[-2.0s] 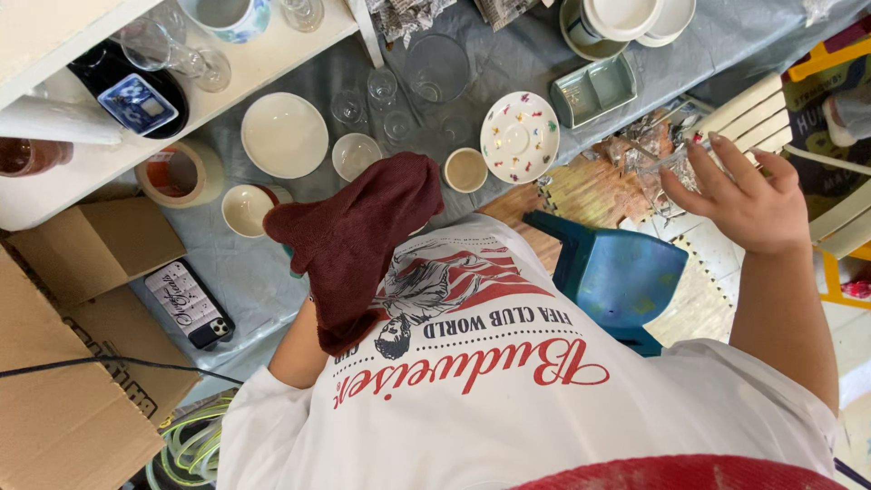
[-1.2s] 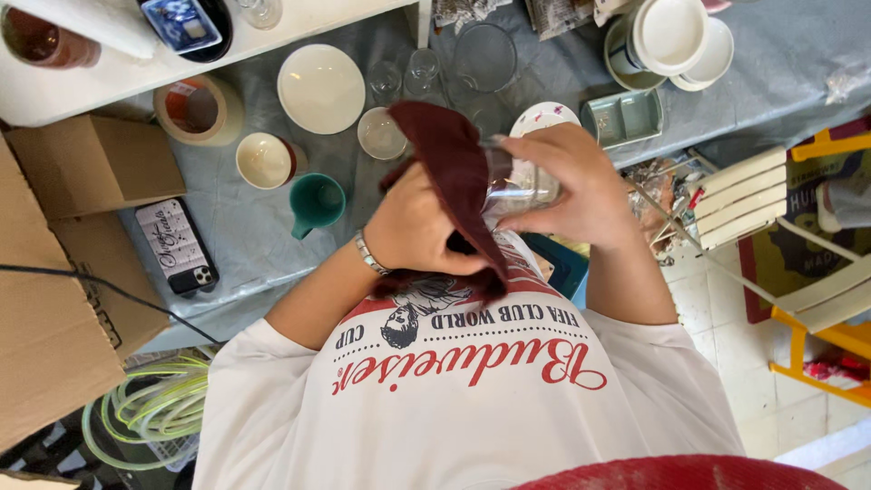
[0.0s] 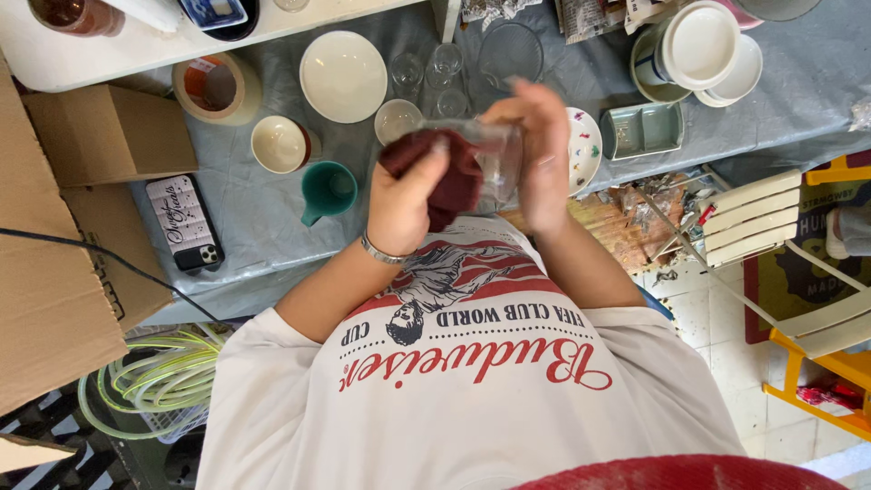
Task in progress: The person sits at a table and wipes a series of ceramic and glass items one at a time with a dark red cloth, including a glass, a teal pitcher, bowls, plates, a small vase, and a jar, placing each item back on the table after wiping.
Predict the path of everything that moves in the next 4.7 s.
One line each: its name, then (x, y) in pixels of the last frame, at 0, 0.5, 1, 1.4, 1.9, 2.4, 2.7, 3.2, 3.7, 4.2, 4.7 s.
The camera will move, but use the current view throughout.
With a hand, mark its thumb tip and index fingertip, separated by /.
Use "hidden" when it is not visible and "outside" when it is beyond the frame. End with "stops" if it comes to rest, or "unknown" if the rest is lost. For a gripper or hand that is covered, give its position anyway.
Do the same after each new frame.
dark red cloth: (442, 170) (434, 179) (392, 156) (397, 166) (521, 157) (481, 177) (495, 193) (474, 198) (463, 219) (489, 177) (488, 173)
clear drinking glass: (479, 163) (422, 99) (393, 75) (395, 91) (434, 112) (461, 153) (475, 165) (462, 165) (474, 182) (465, 167) (455, 153)
left hand: (438, 151)/(451, 141) (394, 163)/(397, 130) (355, 134)/(379, 110) (366, 171)/(384, 127) (416, 171)/(411, 133) (483, 203)/(478, 155) (487, 224)/(500, 182) (454, 198)/(476, 156) (450, 161)/(476, 167) (489, 224)/(483, 169) (492, 193)/(479, 152)
right hand: (518, 160)/(506, 104) (495, 189)/(511, 163) (448, 232)/(464, 160) (444, 215)/(448, 176) (525, 191)/(524, 181) (520, 146)/(509, 129) (538, 137)/(503, 124) (487, 198)/(501, 149) (471, 235)/(472, 228) (505, 160)/(503, 123) (517, 126)/(502, 134)

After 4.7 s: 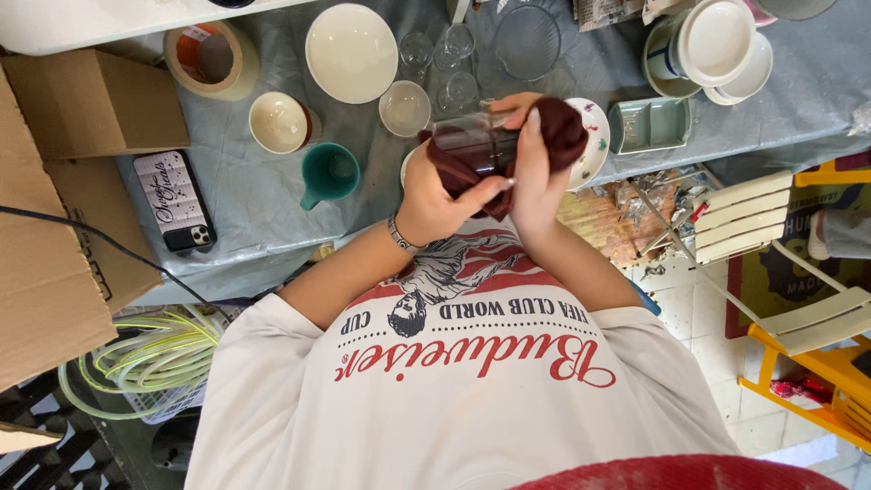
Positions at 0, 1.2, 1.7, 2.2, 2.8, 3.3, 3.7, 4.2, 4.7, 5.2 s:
dark red cloth: (497, 163) (489, 186) (384, 181) (341, 199) (422, 204) (396, 189) (417, 182) (390, 170) (416, 167) (498, 189)
clear drinking glass: (474, 143) (479, 159) (443, 204) (512, 180) (576, 36) (577, 46) stops
tan glazed ceramic cup: hidden hidden hidden hidden hidden hidden hidden outside (668, 231) (555, 221)
left hand: (500, 185)/(488, 141) (482, 179)/(482, 162) (423, 218)/(415, 194) (320, 255)/(360, 223) (406, 274)/(473, 199) (411, 259)/(466, 199) (435, 226)/(478, 152) (408, 180)/(424, 149) (431, 173)/(478, 151) (517, 181)/(562, 153)
right hand: (529, 117)/(513, 124) (526, 177)/(499, 152) (507, 203)/(518, 126) (528, 220)/(532, 158) (551, 57)/(579, 62) (605, 42)/(618, 13) unknown

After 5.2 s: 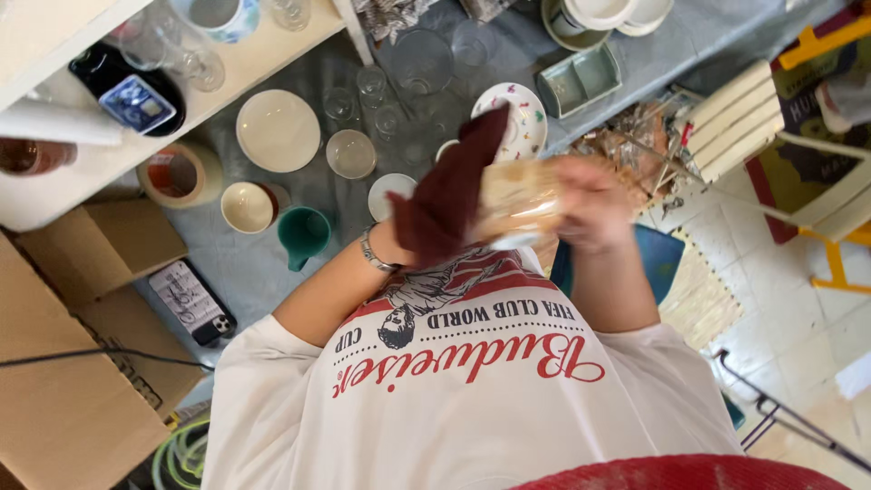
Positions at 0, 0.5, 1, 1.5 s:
dark red cloth: (446, 195) (394, 200) (381, 212) (395, 178)
tan glazed ceramic cup: (517, 203) (432, 165) (419, 168) (423, 148)
left hand: (458, 182)/(492, 142) (407, 192)/(406, 151) (378, 191)/(374, 151) (411, 182)/(383, 141)
right hand: (583, 183)/(552, 176) (478, 119)/(470, 103) (421, 173)/(398, 180) (461, 125)/(419, 106)

